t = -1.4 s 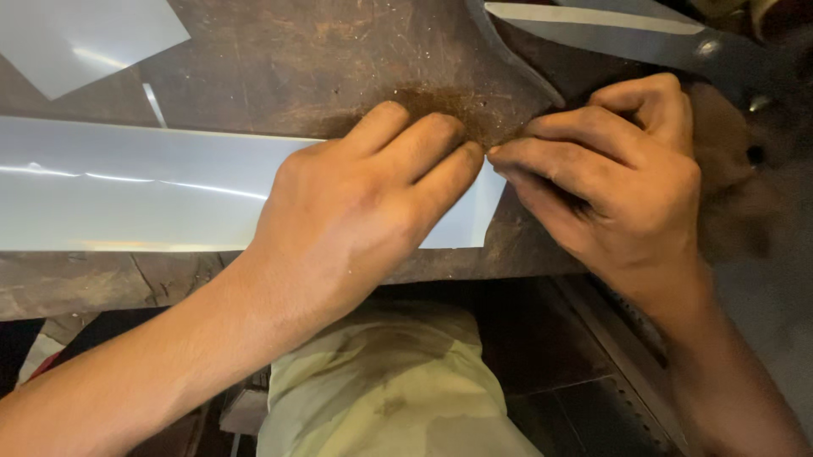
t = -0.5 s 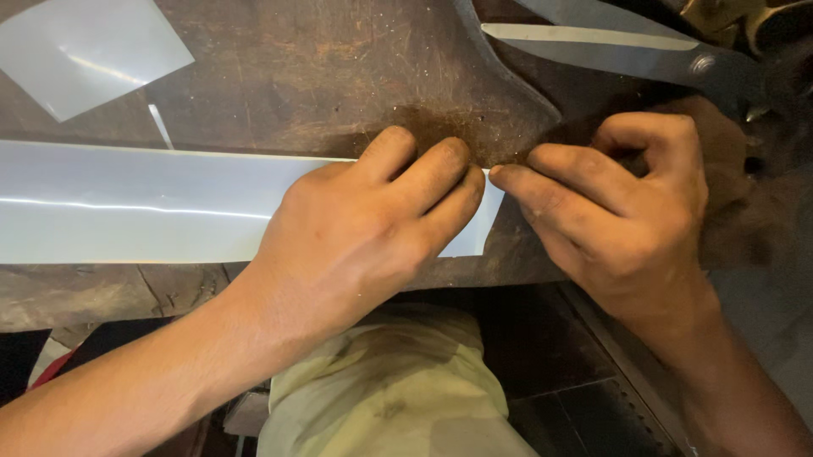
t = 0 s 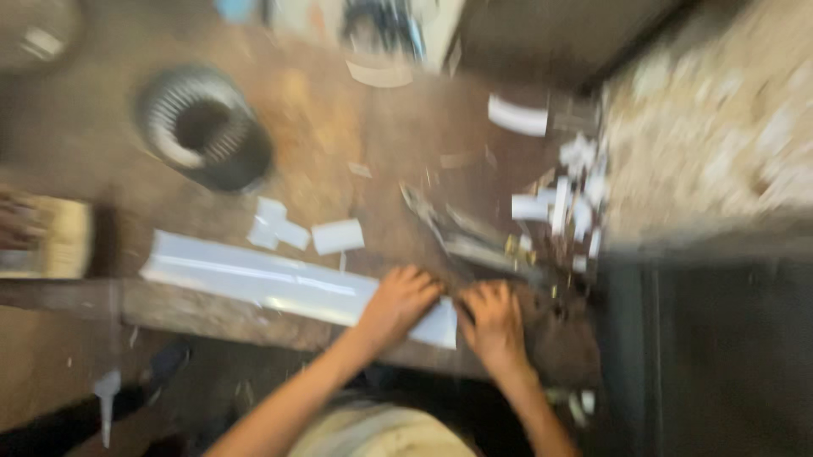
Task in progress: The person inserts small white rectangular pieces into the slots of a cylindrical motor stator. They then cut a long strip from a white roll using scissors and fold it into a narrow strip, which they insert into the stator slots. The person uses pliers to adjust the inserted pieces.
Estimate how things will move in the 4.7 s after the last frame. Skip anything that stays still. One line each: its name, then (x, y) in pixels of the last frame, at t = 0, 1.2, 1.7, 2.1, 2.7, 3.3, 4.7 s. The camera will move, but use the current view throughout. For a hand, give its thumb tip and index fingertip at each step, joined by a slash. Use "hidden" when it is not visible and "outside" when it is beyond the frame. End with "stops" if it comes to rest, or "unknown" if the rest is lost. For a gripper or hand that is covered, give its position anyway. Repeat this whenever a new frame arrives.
long white plastic strip: (300, 288) (316, 286) (324, 305) (328, 321) (323, 326) (282, 341) (350, 355)
left hand: (430, 306)/(442, 289) (433, 375)/(439, 345) (460, 362)/(465, 339) (474, 357)/(472, 336) (439, 348)/(436, 336) (420, 383)/(417, 367) (422, 370)/(416, 348)
right hand: (455, 309)/(460, 294) (458, 388)/(467, 369) (482, 377)/(490, 359) (493, 367)/(494, 357) (498, 351)/(502, 336) (478, 379)/(488, 370) (438, 368)/(443, 351)

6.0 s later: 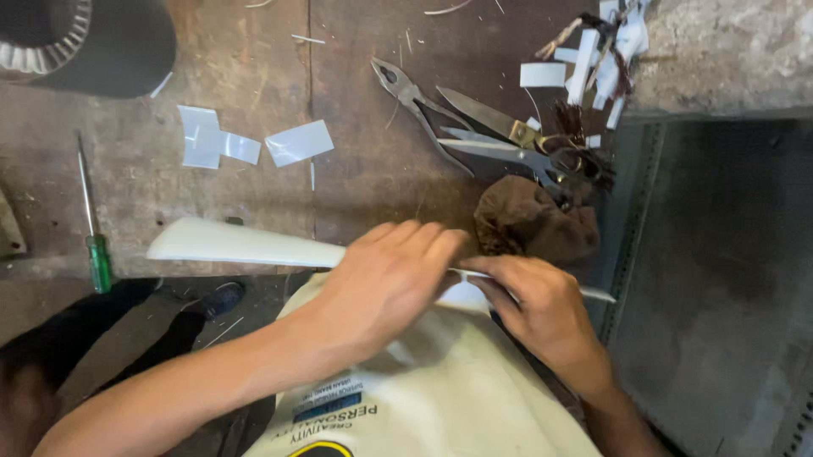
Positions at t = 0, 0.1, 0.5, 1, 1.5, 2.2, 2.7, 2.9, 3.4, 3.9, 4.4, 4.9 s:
long white plastic strip: (381, 263) (427, 279) (432, 290) (434, 299) (405, 291) (395, 264) (384, 303) (378, 321) (398, 330) (411, 337) (404, 332) (349, 336)
left hand: (440, 278)/(442, 251) (412, 279)/(411, 249) (411, 267)/(401, 246) (407, 280)/(402, 265) (379, 272)/(374, 253) (361, 239)/(359, 222) (393, 277)/(395, 256) (429, 293)/(424, 282) (429, 308)/(427, 290) (421, 320)/(416, 302) (430, 323)/(421, 305) (403, 346)/(420, 313)
right hand: (484, 290)/(483, 257) (486, 281)/(482, 261) (441, 275)/(443, 254) (431, 279)/(431, 262) (504, 275)/(505, 255) (469, 270)/(459, 234) (465, 288)/(454, 266) (459, 307)/(452, 289) (450, 312)/(448, 294) (457, 319)/(460, 307) (451, 321)/(455, 304) (479, 329)/(484, 313)

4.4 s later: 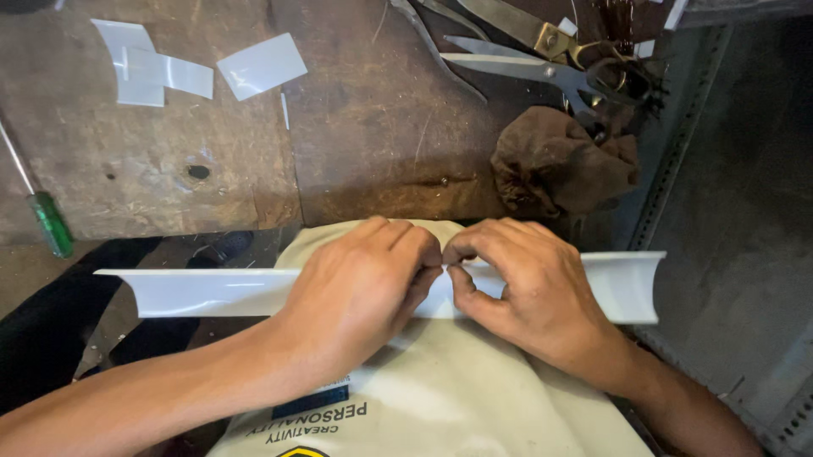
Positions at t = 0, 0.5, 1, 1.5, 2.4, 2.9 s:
long white plastic strip: (400, 292) (337, 298) (317, 299) (363, 243) (417, 243) (460, 236)
left hand: (431, 281)/(420, 261) (399, 310)/(418, 272) (370, 292)/(375, 269) (416, 265)/(417, 244) (389, 267)/(385, 247) (417, 201)/(419, 169)
right hand: (456, 278)/(461, 259) (489, 285)/(496, 266) (618, 257)/(627, 243) (463, 267)/(466, 242) (460, 265)/(463, 251) (476, 215)/(476, 178)

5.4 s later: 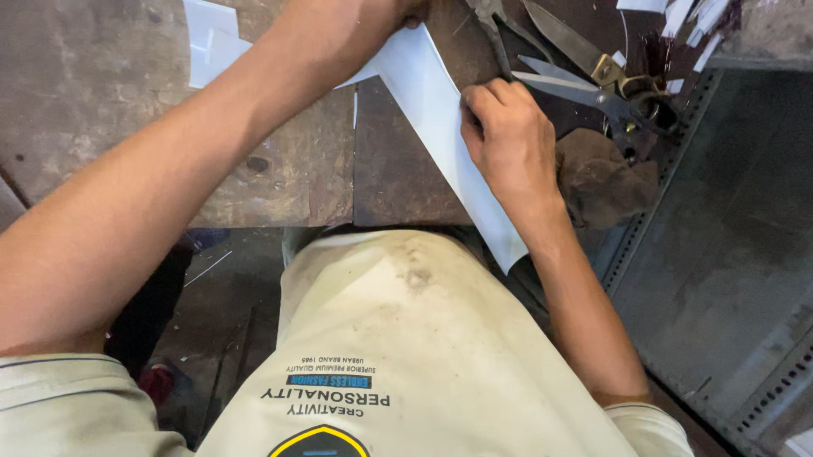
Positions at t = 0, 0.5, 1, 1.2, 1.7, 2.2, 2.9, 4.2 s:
long white plastic strip: (406, 70) (418, 61) (426, 68) (429, 70) (423, 72) (416, 60) (417, 63) (407, 54)
right hand: (447, 90)/(451, 72) (458, 92)/(475, 64) (443, 49)/(443, 16) (439, 51)/(447, 17) (463, 94)/(467, 71) (462, 101)/(457, 60) (455, 72)/(448, 51) (426, 18)/outside

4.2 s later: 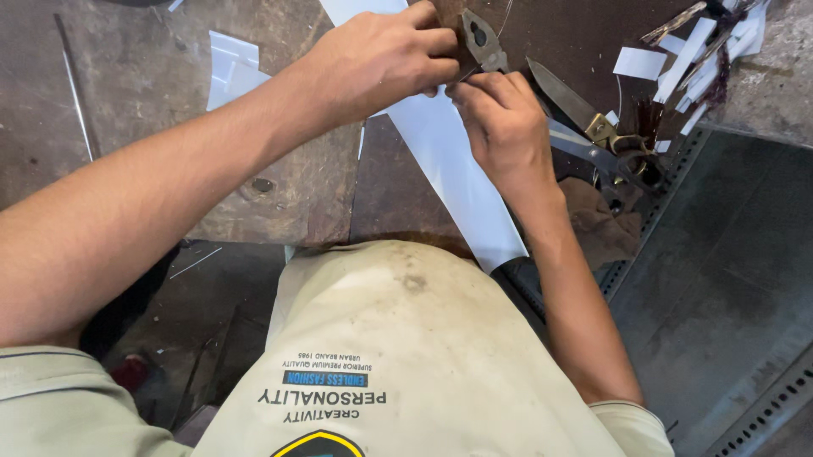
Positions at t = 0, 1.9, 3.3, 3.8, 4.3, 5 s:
long white plastic strip: (417, 108) (432, 131) (452, 140) (444, 144) (440, 139) (434, 130)
left hand: (482, 89)/(490, 69) (466, 125)/(487, 119) (500, 97)/(509, 101) unknown
right hand: (438, 76)/(429, 53) (521, 277)/(526, 263) (464, 109)/(474, 89) (470, 137)/(469, 121) (478, 188)/(486, 173) (439, 85)/(450, 63)

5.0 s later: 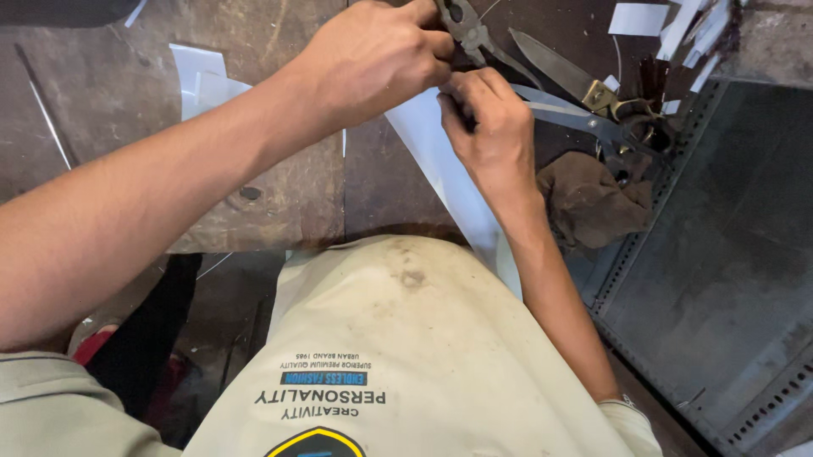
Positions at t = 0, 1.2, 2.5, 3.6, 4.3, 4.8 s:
long white plastic strip: (422, 121) (440, 140) (491, 275) (471, 287) (376, 214) (349, 17)
left hand: (477, 73)/(482, 69) (458, 92)/(482, 56) (463, 283)/(464, 246) (462, 267)/(461, 253) (80, 93)/(69, 71) unknown
right hand: (423, 72)/(431, 48) (468, 173)/(487, 147) (470, 268)/(477, 255) (490, 263)/(489, 242) (517, 252)/(520, 234) (542, 238)/(541, 223)

